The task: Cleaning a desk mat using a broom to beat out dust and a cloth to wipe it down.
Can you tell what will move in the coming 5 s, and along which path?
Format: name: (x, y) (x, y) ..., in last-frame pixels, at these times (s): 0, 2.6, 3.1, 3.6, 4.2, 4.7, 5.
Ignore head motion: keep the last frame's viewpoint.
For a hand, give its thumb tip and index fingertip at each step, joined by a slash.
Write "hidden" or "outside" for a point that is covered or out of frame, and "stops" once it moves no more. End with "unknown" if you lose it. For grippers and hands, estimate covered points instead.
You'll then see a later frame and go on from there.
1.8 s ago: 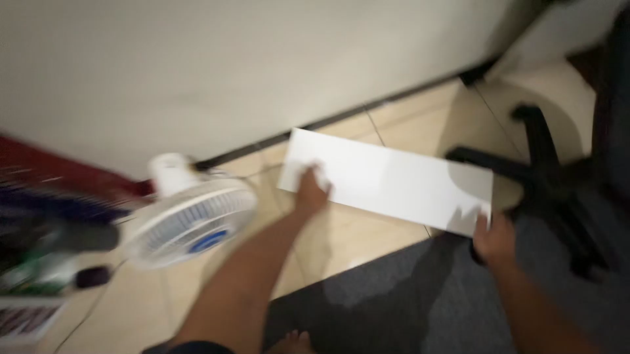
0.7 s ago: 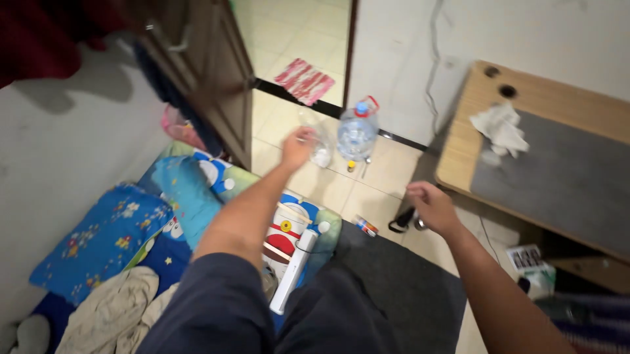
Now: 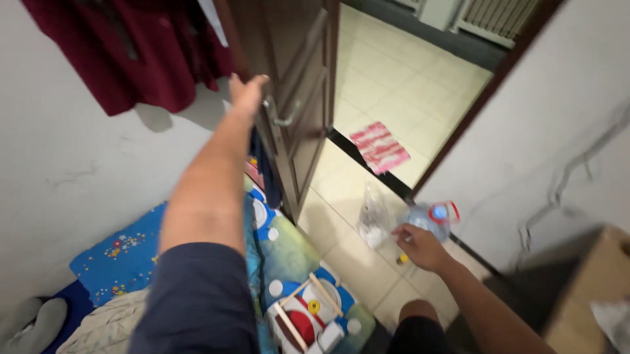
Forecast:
dark brown wooden door: (290, 88) (359, 117) stops
stick broom with green handle: hidden outside (224, 13) (298, 58) (424, 172) (420, 269) (435, 327)
left hand: (264, 78)/(230, 75) outside unknown

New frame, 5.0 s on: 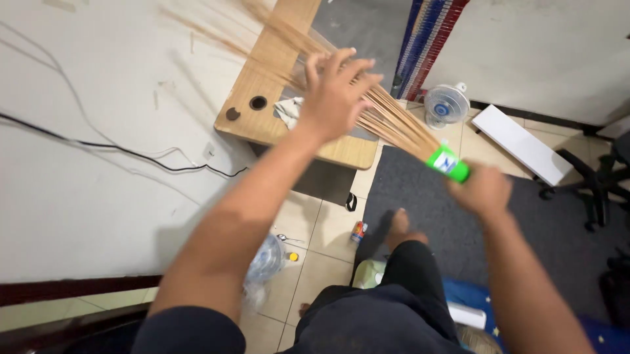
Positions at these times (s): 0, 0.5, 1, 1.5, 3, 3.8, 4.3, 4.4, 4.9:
stick broom with green handle: (389, 120) (382, 25) (339, 60) (294, 42) outside stops
left hand: (367, 106)/(372, 91) (323, 101)/(314, 91) (318, 95)/(311, 92) (295, 68)/(286, 61) outside outside outside outside outside
right hand: (447, 179)/(457, 170) (409, 111)/(414, 114) (411, 110)/(413, 106) (367, 29)/(365, 23) outside outside outside outside outside

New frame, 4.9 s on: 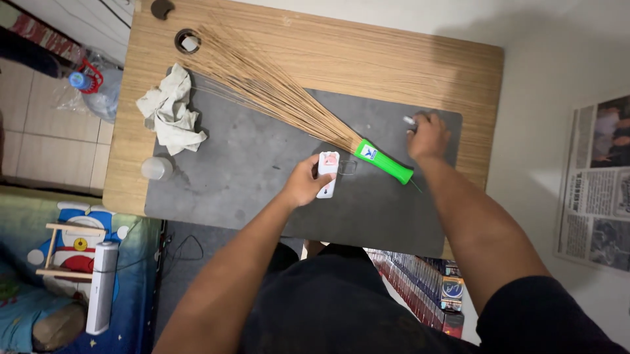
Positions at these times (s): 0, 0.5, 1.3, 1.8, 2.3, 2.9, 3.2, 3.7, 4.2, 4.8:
small white case with pink print: (328, 174) (327, 172) (309, 97) (298, 133) (306, 138) (305, 134) (308, 135) (335, 130) (504, 243) outside
small clear vial: (411, 121) (337, 127) hidden hidden hidden hidden hidden hidden hidden hidden
clear plastic cap: (348, 167) (348, 167) (348, 167) (349, 167) (345, 110) (320, 105) (323, 103) (352, 103) (560, 241) hidden
left hand: (333, 176)/(333, 162) (332, 174)/(333, 158) (319, 100)/(319, 67) (303, 134)/(303, 109) (311, 141)/(311, 118) (314, 134)/(316, 109) (317, 137)/(319, 110) (345, 133)/(349, 102) (508, 253)/(543, 230) outside
right hand: (409, 133)/(415, 118) (338, 127)/(341, 119) (307, 61)/(305, 49) (349, 185)/(343, 169) (331, 126)/(338, 109) (304, 124)/(306, 102) (305, 122)/(308, 100) (334, 123)/(340, 105) (544, 262)/(575, 248) outside

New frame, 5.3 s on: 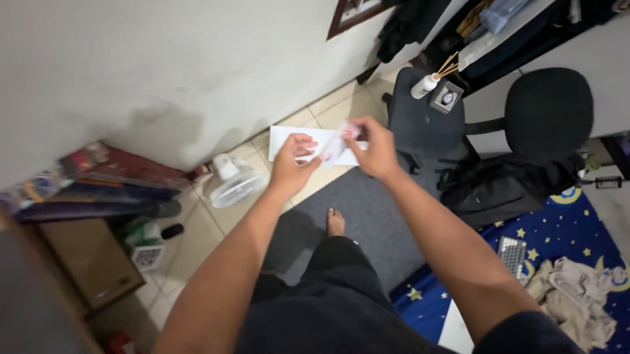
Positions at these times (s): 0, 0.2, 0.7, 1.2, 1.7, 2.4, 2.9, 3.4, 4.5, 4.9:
small white case with pink print: (338, 144) (420, 147) (446, 141) (385, 146) stops
small round translucent container: hidden hidden hidden hidden hidden hidden outside (19, 290) (410, 153) (403, 149)
left hand: (320, 160)/(308, 143) (357, 181)/(350, 172) (447, 155)/(443, 139) (436, 163)/(428, 145) (186, 200)/(172, 192) outside outside (61, 302)/(25, 288) (404, 165)/(401, 142) (396, 163)/(389, 142)
right hand: (343, 136)/(348, 122) (429, 133)/(436, 126) (461, 124)/(463, 122) (470, 127)/(479, 121) (289, 170)/(287, 163) outside outside (96, 254)/(99, 234) (410, 156)/(415, 157) (406, 161)/(414, 160)

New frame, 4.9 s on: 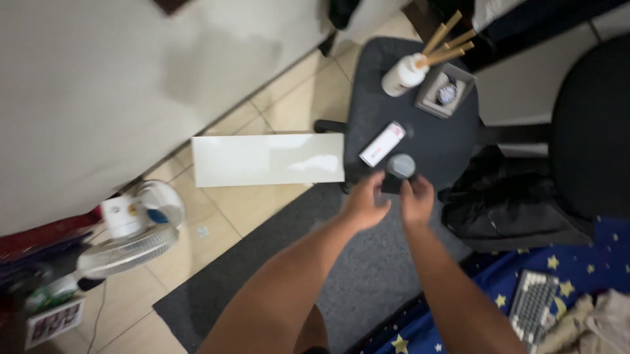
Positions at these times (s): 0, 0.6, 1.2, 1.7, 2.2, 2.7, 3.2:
left hand: (389, 203)/(380, 175) outside outside outside outside outside outside
right hand: (405, 182)/(415, 177) (280, 267)/(285, 262) outside outside outside outside outside

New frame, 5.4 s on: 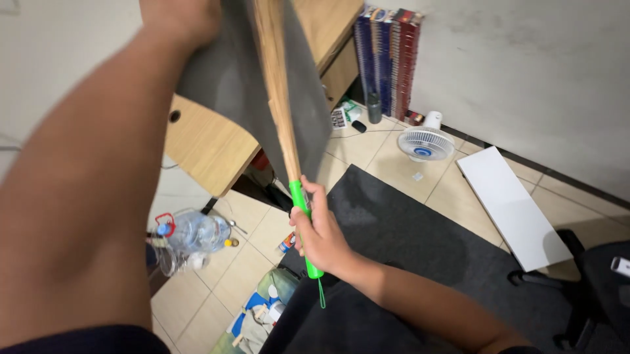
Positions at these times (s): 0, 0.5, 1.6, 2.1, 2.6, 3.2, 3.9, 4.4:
stick broom with green handle: (282, 123) (350, 165) (294, 129) (367, 193) (283, 148) (269, 134) (375, 162) (301, 171)
gray desk mat: (258, 84) (281, 85) (251, 86) (241, 66) (253, 90) (248, 68) (265, 81) hidden
left hand: outside outside outside outside outside outside outside/(239, 5) unknown
right hand: (297, 211)/(303, 179) (350, 222)/(357, 215) (314, 222)/(320, 200) (355, 217)/(364, 214) (309, 230)/(313, 214) (299, 223)/(306, 199) (364, 220)/(371, 211) (313, 241)/(320, 228)

